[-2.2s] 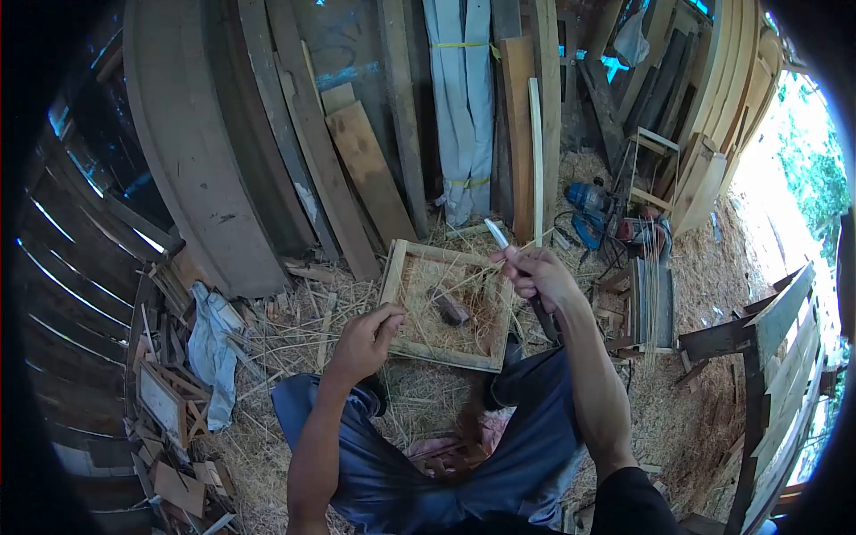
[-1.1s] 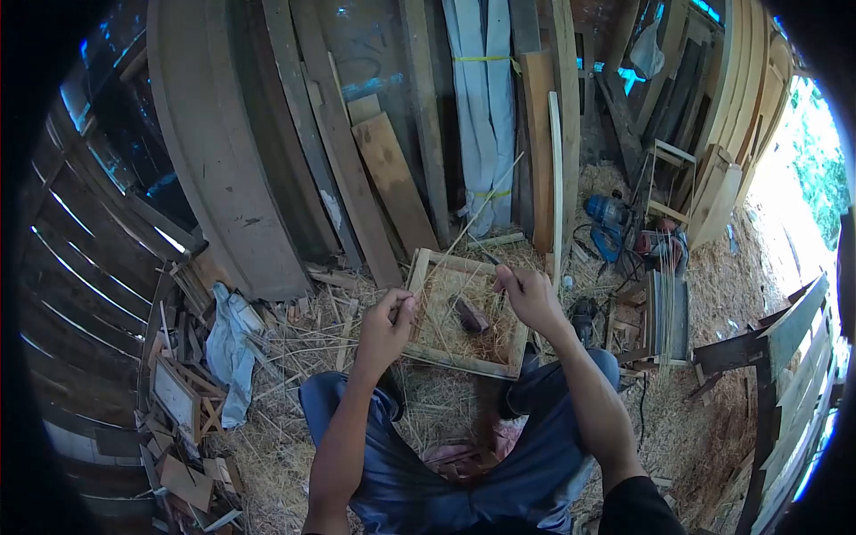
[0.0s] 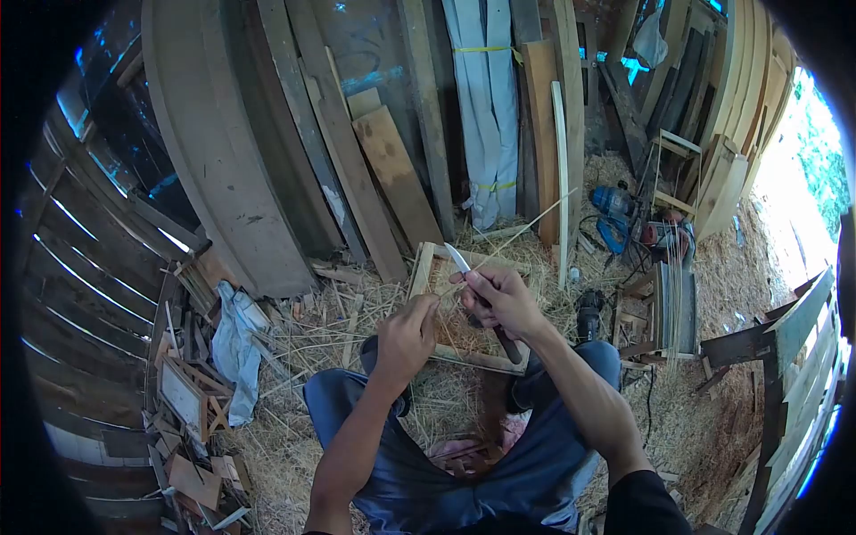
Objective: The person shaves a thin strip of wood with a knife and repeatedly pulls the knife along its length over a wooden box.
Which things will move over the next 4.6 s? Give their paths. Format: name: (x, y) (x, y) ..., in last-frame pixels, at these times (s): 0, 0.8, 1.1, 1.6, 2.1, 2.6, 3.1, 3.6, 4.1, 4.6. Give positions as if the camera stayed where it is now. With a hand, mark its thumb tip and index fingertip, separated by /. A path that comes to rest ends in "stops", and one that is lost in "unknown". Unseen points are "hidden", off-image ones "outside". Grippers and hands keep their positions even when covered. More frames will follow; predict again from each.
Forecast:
knife with dark handle: (484, 301) (526, 282) (504, 297) (524, 291) (510, 298) (547, 281) (522, 281) (478, 284) (481, 286) (510, 259)
thin wooden strip: (502, 249) (492, 270) (509, 264) (507, 262) (509, 259) (493, 271) (472, 232) (483, 231) (488, 243) (482, 258)
left hand: (432, 304)/(433, 297) (413, 309)/(414, 307) (425, 309)/(426, 306) (423, 309)/(421, 309) (429, 308)/(430, 304) (407, 307)/(406, 306) (413, 292)/(412, 293) (436, 301)/(439, 300) (434, 304)/(436, 299) (434, 309)/(435, 305)
right hand: (471, 270)/(453, 277) (517, 249)/(498, 259) (492, 267)/(473, 276) (513, 264)/(491, 261) (500, 266)/(480, 269) (536, 246)/(522, 258) (513, 269)/(510, 264) (470, 278)/(472, 273) (471, 284)/(471, 275) (501, 246)/(503, 248)

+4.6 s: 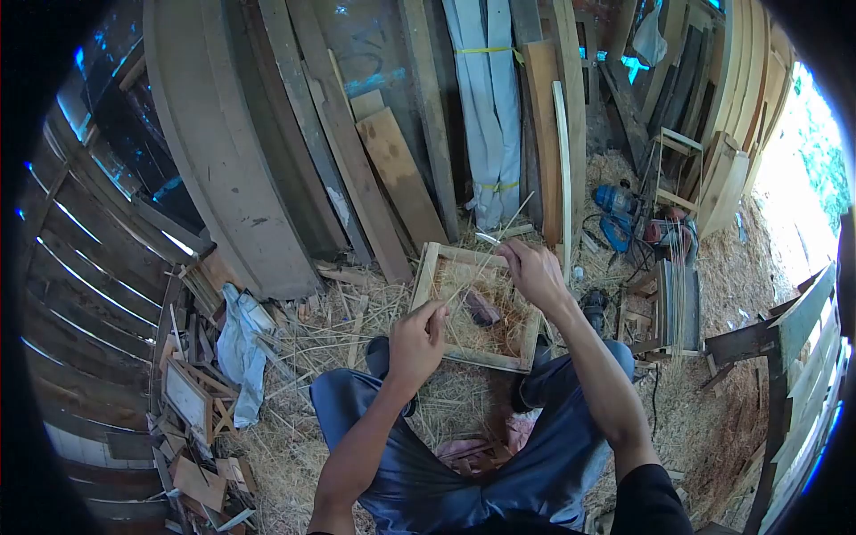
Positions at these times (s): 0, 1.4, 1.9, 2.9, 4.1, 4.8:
knife with dark handle: (515, 257) (475, 293) (510, 266) (482, 298) (504, 270) (520, 285)
thin wooden strip: (487, 255) (488, 236) (493, 243) (499, 247) (483, 246) (490, 215)
right hand: (505, 244)/(508, 246) (468, 291)/(468, 285) (502, 265)/(500, 257) (482, 287)/(484, 285) (494, 264)/(495, 262) (512, 251)/(504, 257)

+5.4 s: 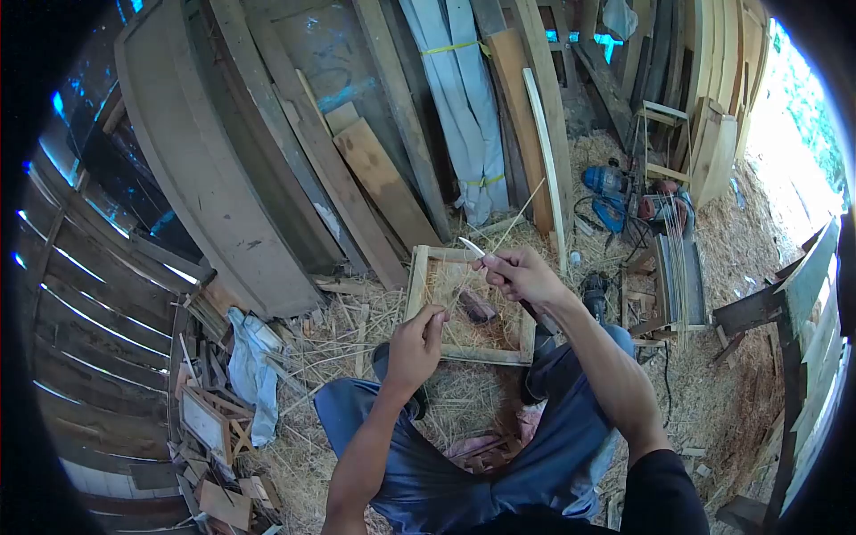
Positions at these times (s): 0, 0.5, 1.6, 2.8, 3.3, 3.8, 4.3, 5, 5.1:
knife with dark handle: (507, 282) (536, 263) (543, 260) (513, 282) (566, 255) (535, 253) (505, 269) (509, 269) (512, 268)
thin wooden strip: (495, 249) (471, 234) (488, 278) (497, 268) (484, 279) (404, 230) (371, 238) (372, 279) (375, 277)
left hand: (441, 313)/(442, 311) (425, 309)/(426, 307) (438, 324)/(441, 322) (438, 323)/(439, 321) (416, 333)/(418, 332) (417, 296)/(425, 295) (424, 285)/(426, 280) (313, 271)/(316, 266) (313, 271)/(315, 267)
right hand: (489, 253)/(477, 264) (525, 228)/(509, 237) (524, 222)/(523, 241) (493, 251)/(491, 273) (550, 212)/(542, 230) (511, 252)/(524, 228) (490, 267)/(494, 261) (497, 279)/(498, 275) (498, 274)/(498, 269)

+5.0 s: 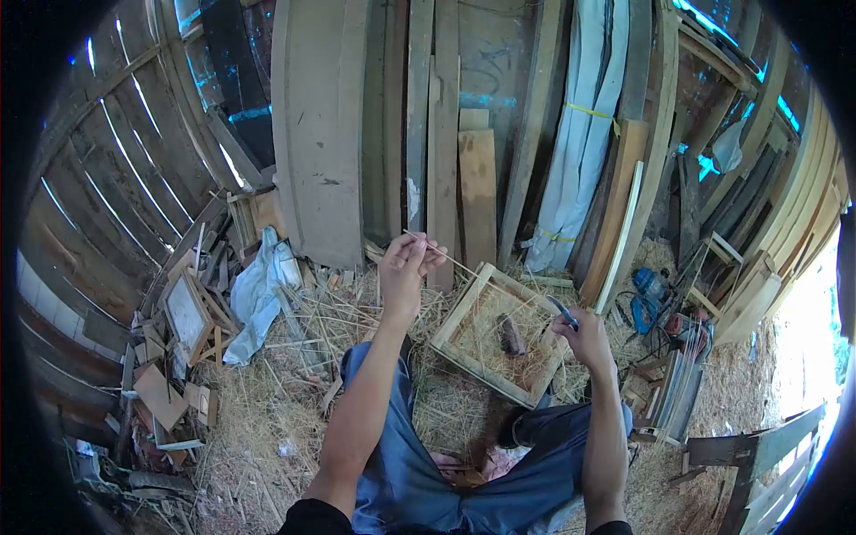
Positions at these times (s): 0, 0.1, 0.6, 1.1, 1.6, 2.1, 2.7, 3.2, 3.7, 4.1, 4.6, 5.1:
knife with dark handle: (570, 318) (573, 319) (584, 316) (610, 300) (549, 320) (548, 306) (593, 306) (539, 324) (559, 313) (608, 306) (546, 319) (615, 310)
thin wooden strip: (468, 270) (471, 270) (496, 288) (536, 305) (548, 292) (540, 294) (535, 313) (527, 299) (534, 299) (529, 294) (530, 301) (535, 290)
left hand: (420, 236)/(422, 234) (420, 236)/(421, 233) (433, 252)/(423, 235) (504, 312)/(503, 309) (518, 305)/(521, 296) (515, 309)/(517, 303) (507, 321)/(509, 316) (507, 302)/(507, 301) (509, 310)/(509, 311) (488, 302)/(488, 309) (506, 307)/(508, 300) (485, 303)/(489, 297)
right hand: (557, 322)/(558, 319) (559, 318)/(561, 315) (571, 306)/(575, 303) (612, 289)/(610, 273) (541, 289)/(530, 301) (542, 285)/(540, 301) (588, 276)/(581, 289) (533, 290)/(520, 293) (557, 282)/(543, 290) (614, 271)/(601, 275) (544, 288)/(531, 295) (622, 276)/(611, 275)

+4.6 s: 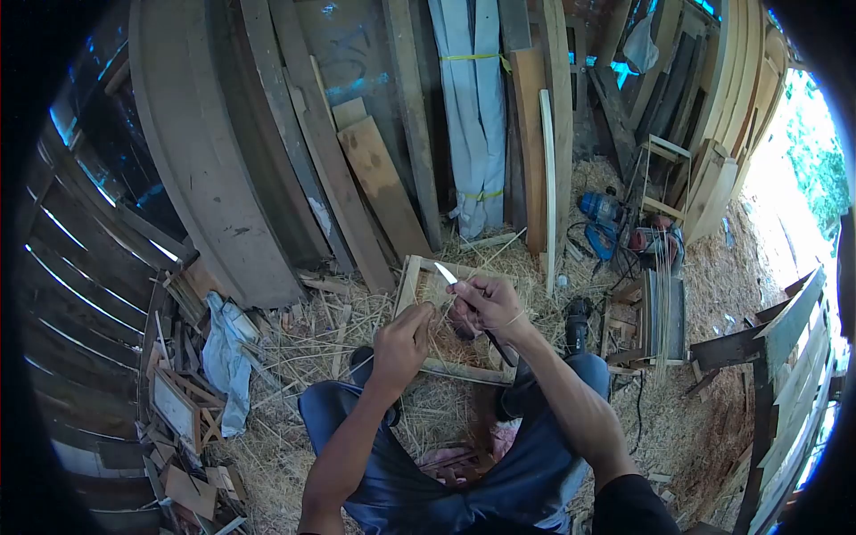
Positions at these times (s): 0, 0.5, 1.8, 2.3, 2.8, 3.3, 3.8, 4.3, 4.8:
knife with dark handle: (475, 312) (556, 268) (472, 317) (481, 308) (507, 290) (483, 304) (492, 302) (534, 280) (513, 289)
left hand: (426, 315)/(426, 305) (402, 318)/(405, 310) (432, 318)/(433, 311) (433, 323)/(434, 312) (424, 325)/(424, 320) (421, 316)/(422, 310) (431, 320)/(432, 314) (410, 318)/(413, 313) (427, 323)/(429, 317)
right hand: (459, 280)/(450, 291) (553, 229)/(540, 231) (458, 289)/(443, 296) (462, 279)/(458, 292) (491, 257)/(492, 271) (470, 272)/(456, 276) (474, 269)/(465, 282) (519, 255)/(507, 256) (502, 254)/(490, 268)

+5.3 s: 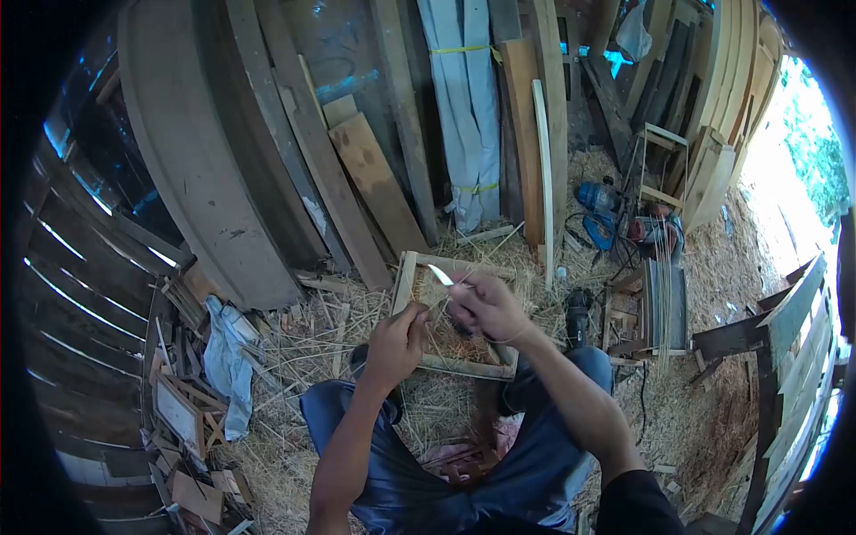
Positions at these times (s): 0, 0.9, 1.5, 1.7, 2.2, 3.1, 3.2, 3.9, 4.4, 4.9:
knife with dark handle: (469, 309) (544, 257) (483, 300) (494, 286) (556, 259) (491, 299) (487, 294) (469, 312) (495, 281) (512, 282)
left hand: (422, 312)/(425, 310) (399, 321)/(401, 324) (424, 317)/(425, 319) (421, 319)/(422, 320) (402, 324)/(405, 325) (420, 317)/(422, 318) (421, 319)/(425, 318) (426, 321)/(428, 320) (423, 319)/(426, 319) (421, 323)/(425, 327)
right hand: (453, 283)/(441, 289) (539, 224)/(528, 231) (464, 269)/(460, 283) (482, 256)/(476, 271) (558, 218)/(545, 228) (477, 271)/(465, 266) (474, 266)/(462, 274) (455, 284)/(453, 298) (478, 251)/(478, 267) (502, 251)/(490, 251)

